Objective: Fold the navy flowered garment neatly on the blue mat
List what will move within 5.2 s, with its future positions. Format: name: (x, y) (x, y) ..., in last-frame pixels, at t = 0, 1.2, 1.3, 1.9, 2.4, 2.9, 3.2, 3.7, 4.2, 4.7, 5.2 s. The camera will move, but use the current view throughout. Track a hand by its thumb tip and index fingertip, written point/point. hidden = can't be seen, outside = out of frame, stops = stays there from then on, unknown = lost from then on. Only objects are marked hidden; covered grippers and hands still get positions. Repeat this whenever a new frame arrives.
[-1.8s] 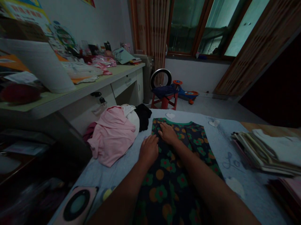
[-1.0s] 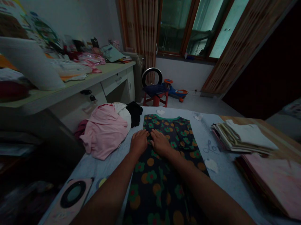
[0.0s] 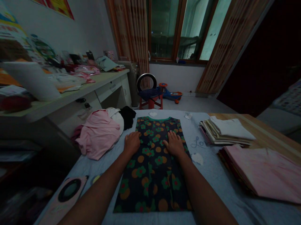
left hand: (138, 139)/(141, 134) (154, 143)/(150, 135) (154, 144)/(150, 135) (154, 144)/(150, 135) (155, 143)/(150, 134) (154, 143)/(150, 135) (154, 143)/(150, 134) (154, 143)/(150, 135) (153, 144)/(150, 135) (170, 149)/(173, 140) (170, 149)/(174, 145)
right hand: (164, 140)/(168, 133) (165, 140)/(168, 133) (165, 140)/(168, 133) (165, 141)/(168, 133) (165, 141)/(168, 133) (165, 140)/(168, 133) (165, 140)/(168, 133) (168, 130)/(169, 134) (167, 131)/(168, 129) (170, 128)/(167, 126) (165, 128)/(166, 123)

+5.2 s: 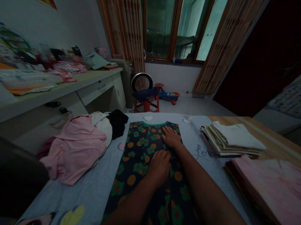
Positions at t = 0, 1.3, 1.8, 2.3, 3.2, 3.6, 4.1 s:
left hand: (168, 164)/(172, 157) (168, 164)/(172, 157) (168, 164)/(172, 157) (168, 167)/(177, 160) (173, 169)/(176, 161) (173, 169)/(177, 164) (173, 169)/(175, 166)
right hand: (162, 135)/(163, 128) (165, 128)/(168, 123) (172, 124)/(173, 120) (166, 137)/(169, 130) (171, 127)/(172, 123) (173, 137)/(171, 136) (170, 144)/(173, 136)

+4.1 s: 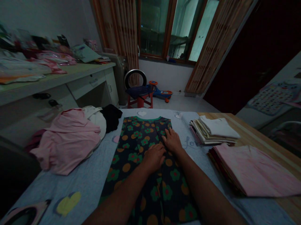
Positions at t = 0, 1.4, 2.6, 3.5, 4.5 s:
left hand: (164, 157)/(167, 155) (164, 156)/(166, 152) (167, 158)/(168, 149) (143, 201)/(137, 177) (126, 206)/(125, 182)
right hand: (162, 136)/(165, 129) (167, 148)/(166, 138) (174, 205)/(170, 179) outside/(158, 194) (124, 175)/(122, 161)

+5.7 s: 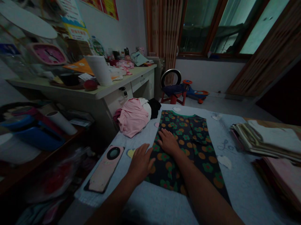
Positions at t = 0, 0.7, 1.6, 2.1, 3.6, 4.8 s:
left hand: (152, 158)/(153, 149) (157, 164)/(160, 155) (165, 136)/(166, 128) (162, 133)/(163, 132) stops
right hand: (158, 140)/(159, 132) (161, 126)/(161, 128) (167, 124)/(163, 122) (163, 123)/(163, 119) (160, 115)/(161, 112) (162, 114)/(163, 110)

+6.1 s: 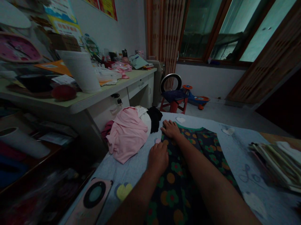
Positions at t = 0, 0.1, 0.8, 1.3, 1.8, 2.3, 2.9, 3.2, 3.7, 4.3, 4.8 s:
left hand: (166, 153)/(167, 151) (166, 152)/(167, 151) (167, 153)/(167, 146) (167, 153)/(167, 151) (172, 161)/(181, 156) (173, 161)/(180, 156) (171, 161)/(180, 154) (170, 161)/(178, 156) stops
right hand: (161, 128)/(163, 122) (161, 127)/(163, 122) (167, 140)/(168, 134) (168, 132)/(169, 127) (174, 132)/(169, 126) (177, 135)/(177, 134) (180, 139)/(177, 133) (177, 142)/(177, 133) (176, 143)/(177, 134) (179, 140)/(178, 133) (178, 135)/(179, 129)

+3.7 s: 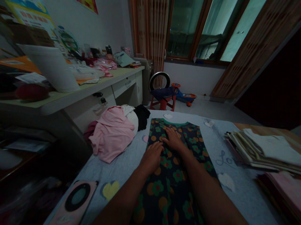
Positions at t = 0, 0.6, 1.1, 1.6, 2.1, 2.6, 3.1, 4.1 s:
right hand: (163, 138)/(164, 130) (166, 135)/(166, 129) (165, 130)/(166, 125) (164, 135)/(167, 128) (165, 135)/(168, 130) (165, 137)/(165, 132) (164, 143)/(166, 132) (162, 144)/(165, 132)

